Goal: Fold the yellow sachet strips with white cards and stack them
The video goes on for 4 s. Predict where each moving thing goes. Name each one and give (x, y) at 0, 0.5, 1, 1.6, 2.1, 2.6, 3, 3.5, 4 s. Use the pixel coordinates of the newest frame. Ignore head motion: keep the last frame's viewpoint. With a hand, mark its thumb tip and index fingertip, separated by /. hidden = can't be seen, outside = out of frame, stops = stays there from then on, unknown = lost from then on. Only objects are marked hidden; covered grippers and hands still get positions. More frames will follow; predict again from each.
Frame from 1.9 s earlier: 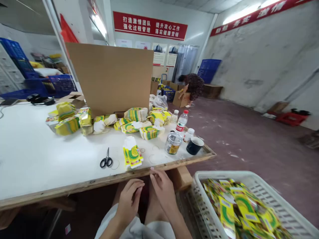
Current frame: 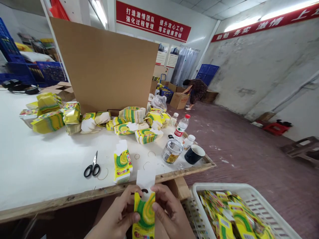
yellow paper carton: (145, 212) (145, 204) (143, 210) (210, 203) hidden hidden hidden hidden hidden
yellow paper carton: (123, 163) (123, 163) (123, 163) (123, 163) (120, 161) (131, 163) (128, 182) (133, 187) (141, 192)
left hand: (142, 215)/(145, 200) (143, 206)/(145, 184) (143, 210)/(145, 181) (131, 182)/(129, 163) (125, 177)/(133, 172) (129, 183)/(136, 179) (128, 186)/(138, 176) (133, 183)/(136, 174) (141, 192)/(137, 175)
right hand: (153, 204)/(148, 192) (157, 191)/(152, 181) (146, 198)/(146, 183) (209, 193)/(217, 191) (132, 168)/(132, 167) (142, 167)/(140, 170) (140, 188)/(140, 183) (142, 193)/(142, 197) (153, 192)/(156, 181)

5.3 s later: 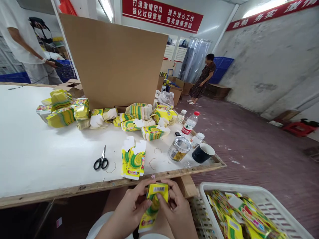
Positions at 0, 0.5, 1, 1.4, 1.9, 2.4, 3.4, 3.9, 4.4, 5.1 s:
yellow paper carton: (154, 206) (153, 208) (266, 227) hidden hidden hidden hidden hidden hidden hidden
yellow paper carton: (136, 159) (136, 159) (137, 159) (153, 172) (149, 200) (153, 190) (152, 202) (151, 205) (161, 206) hidden
yellow paper carton: hidden hidden hidden (130, 157) (130, 157) (130, 157) (130, 157) (130, 157) (130, 157) (136, 162)
left hand: (153, 201)/(156, 180) (155, 203)/(156, 182) (135, 176)/(140, 162) (142, 194)/(155, 187) (145, 190)/(151, 177) (150, 188)/(150, 174) (153, 201)/(155, 179) (153, 205)/(154, 179) (158, 205)/(159, 181) (136, 177)/(140, 163)
right hand: (157, 194)/(159, 182) (158, 194)/(157, 183) (210, 194)/(209, 191) (160, 183)/(155, 177) (157, 195)/(154, 186) (155, 192)/(155, 194) (159, 192)/(158, 179) (154, 194)/(156, 181) (175, 193)/(175, 188) (146, 168)/(147, 166)

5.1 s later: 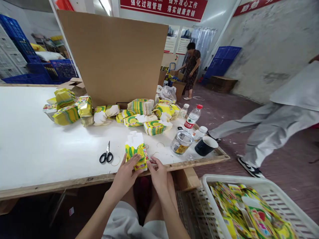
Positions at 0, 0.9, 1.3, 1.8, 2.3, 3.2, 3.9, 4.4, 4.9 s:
yellow paper carton: (140, 155) (145, 175) (147, 180) (150, 189) (152, 195) (152, 189) (264, 203) hidden hidden
yellow paper carton: hidden hidden (134, 151) (134, 151) (134, 151) (134, 151) (134, 151) (143, 153) (139, 169)
left hand: (140, 169)/(144, 157) (144, 173)/(149, 168) (146, 172)/(147, 169) (147, 183)/(148, 167) (151, 191)/(154, 173) (153, 186)/(156, 169) (140, 167)/(141, 153) (137, 164)/(137, 151) (137, 168)/(144, 161)
right hand: (150, 161)/(151, 160) (151, 182)/(149, 183) (150, 181)/(150, 181) (159, 184)/(161, 168) (168, 180)/(165, 171) (156, 183)/(156, 170) (222, 193)/(216, 189) (150, 155)/(151, 153) (147, 174)/(146, 170)

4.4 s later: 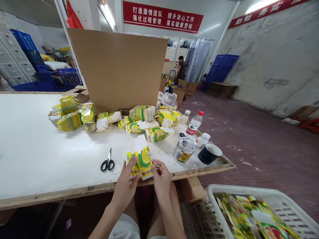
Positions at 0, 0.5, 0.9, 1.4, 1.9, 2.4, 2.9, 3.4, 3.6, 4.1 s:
yellow paper carton: (145, 160) (142, 177) (147, 179) (152, 205) (154, 196) (154, 199) (238, 193) hidden hidden hidden
yellow paper carton: hidden hidden hidden (137, 158) (137, 158) (137, 158) (137, 158) (142, 160) (140, 172) (137, 183)
left hand: (139, 172)/(139, 158) (139, 176)/(145, 168) (144, 176)/(140, 165) (151, 205)/(151, 184) (153, 197)/(156, 177) (154, 199)/(155, 174) (150, 181)/(148, 163) (138, 174)/(138, 161) (134, 175)/(135, 165) (138, 177)/(142, 172)
right hand: (151, 162)/(153, 160) (149, 182)/(148, 178) (151, 184)/(150, 186) (162, 188)/(160, 183) (165, 187)/(160, 177) (157, 188)/(157, 175) (226, 202)/(231, 198) (149, 160)/(150, 161) (152, 172)/(150, 170) (144, 188)/(144, 188)

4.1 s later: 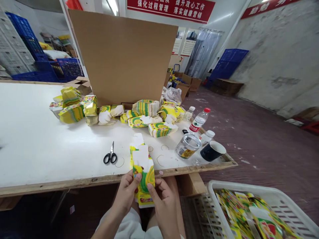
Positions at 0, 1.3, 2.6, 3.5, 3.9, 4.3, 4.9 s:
yellow paper carton: (145, 179) (155, 196) hidden hidden hidden hidden hidden
yellow paper carton: hidden (142, 154) (151, 161) (155, 183) (158, 201) (159, 195) (164, 198)
left hand: (143, 172)/(146, 167) (154, 191)/(156, 173) (140, 167)/(139, 154) (151, 179)/(147, 163) (156, 192)/(155, 169) (158, 189)/(160, 173) (164, 189)/(163, 173)
right hand: (149, 183)/(148, 182) (159, 185)/(158, 173) (159, 160)/(158, 157) (158, 181)/(160, 168) (167, 177)/(166, 176) (161, 183)/(160, 171) (173, 181)/(172, 176)

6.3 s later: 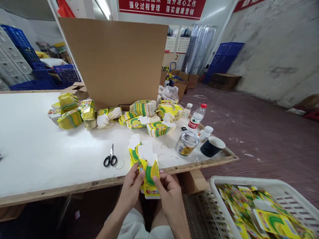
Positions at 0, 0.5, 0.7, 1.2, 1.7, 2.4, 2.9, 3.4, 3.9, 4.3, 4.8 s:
yellow paper carton: (150, 174) (156, 199) (155, 196) (156, 191) (170, 180) (250, 195) stops
yellow paper carton: hidden (139, 153) (139, 153) (139, 153) (139, 153) (146, 167) (150, 175) (158, 184) (160, 193) (158, 191) (157, 191)
left hand: (145, 170)/(145, 161) (154, 193)/(152, 172) (154, 190)/(153, 168) (155, 186)/(156, 167) (157, 180)/(155, 164) (138, 166)/(141, 156) (146, 169)/(149, 164) (154, 182)/(151, 163) (157, 187)/(155, 168) (158, 186)/(158, 167) (158, 186)/(156, 170)
right hand: (153, 176)/(154, 179) (161, 178)/(159, 182) (166, 173)/(165, 169) (159, 180)/(158, 167) (187, 179)/(190, 176) (156, 167)/(154, 164) (154, 177)/(153, 178) (164, 179)/(164, 165) (170, 174)/(165, 165) (162, 179)/(161, 168) (159, 180)/(159, 169)

